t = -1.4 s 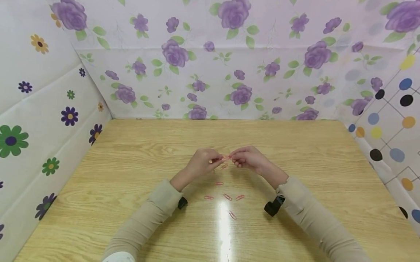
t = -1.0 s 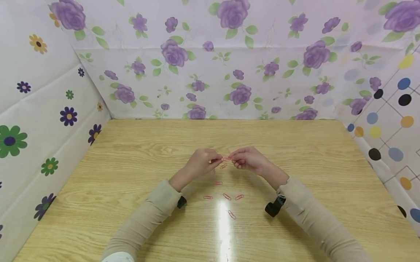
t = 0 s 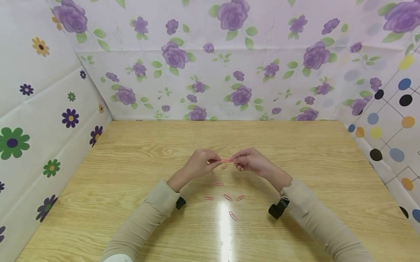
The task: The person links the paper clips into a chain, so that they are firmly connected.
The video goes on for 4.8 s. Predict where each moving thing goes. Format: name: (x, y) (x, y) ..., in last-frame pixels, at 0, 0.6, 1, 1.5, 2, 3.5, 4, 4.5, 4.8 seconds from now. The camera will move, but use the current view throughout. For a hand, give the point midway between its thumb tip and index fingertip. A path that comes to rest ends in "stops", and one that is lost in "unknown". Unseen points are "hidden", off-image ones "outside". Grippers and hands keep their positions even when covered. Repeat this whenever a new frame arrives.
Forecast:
pink paper clip chain: (222, 162) (219, 162) (217, 165) (220, 166) (207, 173) stops
pink paper clip: (224, 168) (224, 168) (224, 168) (224, 168) (224, 168) (225, 169) (229, 165) (227, 157) (227, 158)
right hand: (229, 160) (228, 161) (225, 160) (226, 159) (225, 161) (224, 167) (225, 163) (227, 158) (227, 159)

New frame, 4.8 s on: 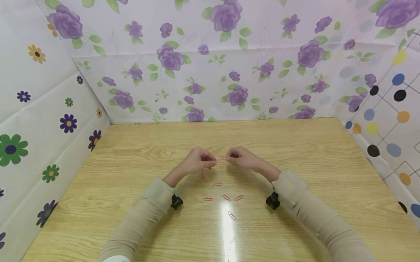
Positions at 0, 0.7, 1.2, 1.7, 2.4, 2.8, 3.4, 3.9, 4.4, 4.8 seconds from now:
pink paper clip chain: (205, 174) (205, 173) (205, 174) (211, 167) (216, 165) (210, 170) stops
right hand: (225, 159) (224, 161) (225, 163) (224, 163) (227, 164) (233, 177) (237, 193) (239, 196) (235, 199) (233, 201)

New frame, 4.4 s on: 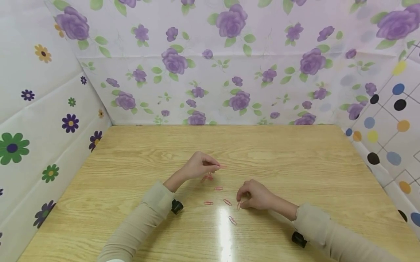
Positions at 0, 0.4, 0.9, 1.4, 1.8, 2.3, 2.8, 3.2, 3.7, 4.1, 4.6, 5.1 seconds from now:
pink paper clip: (239, 206) (240, 206) (241, 207) (241, 196) (243, 195) (246, 181) (243, 174) (237, 172) (233, 171) (233, 171) (235, 170) (238, 168)
left hand: (217, 167) (217, 167) (217, 167) (218, 167) (218, 167) (219, 167) (220, 168) (223, 169) (225, 170) (223, 171) stops
right hand: (236, 203) (235, 205) (237, 207) (237, 195) (240, 193) (243, 179) (241, 174) (236, 171) (233, 170) (235, 170) (237, 169) (238, 168)

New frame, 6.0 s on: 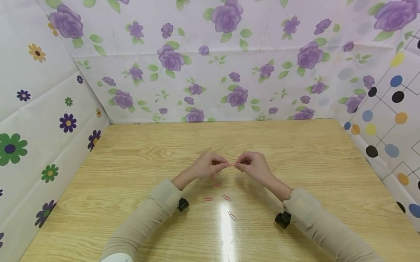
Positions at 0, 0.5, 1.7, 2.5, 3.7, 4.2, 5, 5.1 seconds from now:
pink paper clip: (232, 216) (232, 216) (232, 216) (232, 216) (233, 213) (237, 201) (245, 180) (245, 179)
right hand: (232, 164) (231, 164) (234, 181) (228, 210) (231, 211) (234, 200) (241, 178) (242, 177)

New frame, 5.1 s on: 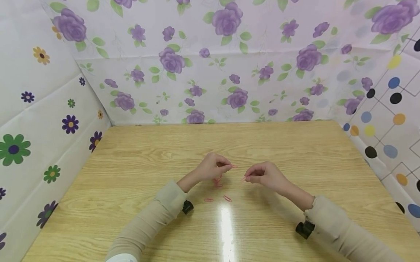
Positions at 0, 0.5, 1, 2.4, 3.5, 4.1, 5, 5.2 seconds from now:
pink paper clip chain: (217, 180) (218, 179) (218, 179) (218, 179) (219, 179) (222, 177) (226, 172) (219, 171)
pink paper clip: (245, 179) (248, 175) (250, 173) (245, 167) (238, 166) (243, 165) hidden hidden
left hand: (229, 167) (229, 167) (229, 167) (231, 167) (229, 166) (231, 166) (224, 158) (215, 155)
right hand: (242, 177) (245, 171) (246, 170) (242, 165) (235, 165) (243, 161) (238, 163) (235, 170)

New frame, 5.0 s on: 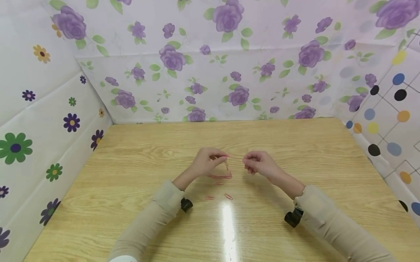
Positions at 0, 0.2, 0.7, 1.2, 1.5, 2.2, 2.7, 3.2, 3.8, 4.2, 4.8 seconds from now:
pink paper clip chain: (227, 170) (220, 169) (210, 169) (208, 169) (207, 170) (210, 168) stops
pink paper clip: (220, 183) (220, 183) (220, 183) (218, 185) (219, 185) (223, 150) (222, 149) (224, 150) (225, 152) (226, 153) hidden
left hand: (225, 157) (216, 153) (204, 152) (199, 151) (200, 153) (210, 150) (216, 151) (215, 147) (220, 153) stops
right hand: (240, 161) (236, 168) (223, 181) (218, 184) (218, 183) (222, 150) (221, 148) (224, 149) (225, 149) (227, 152) (229, 182)

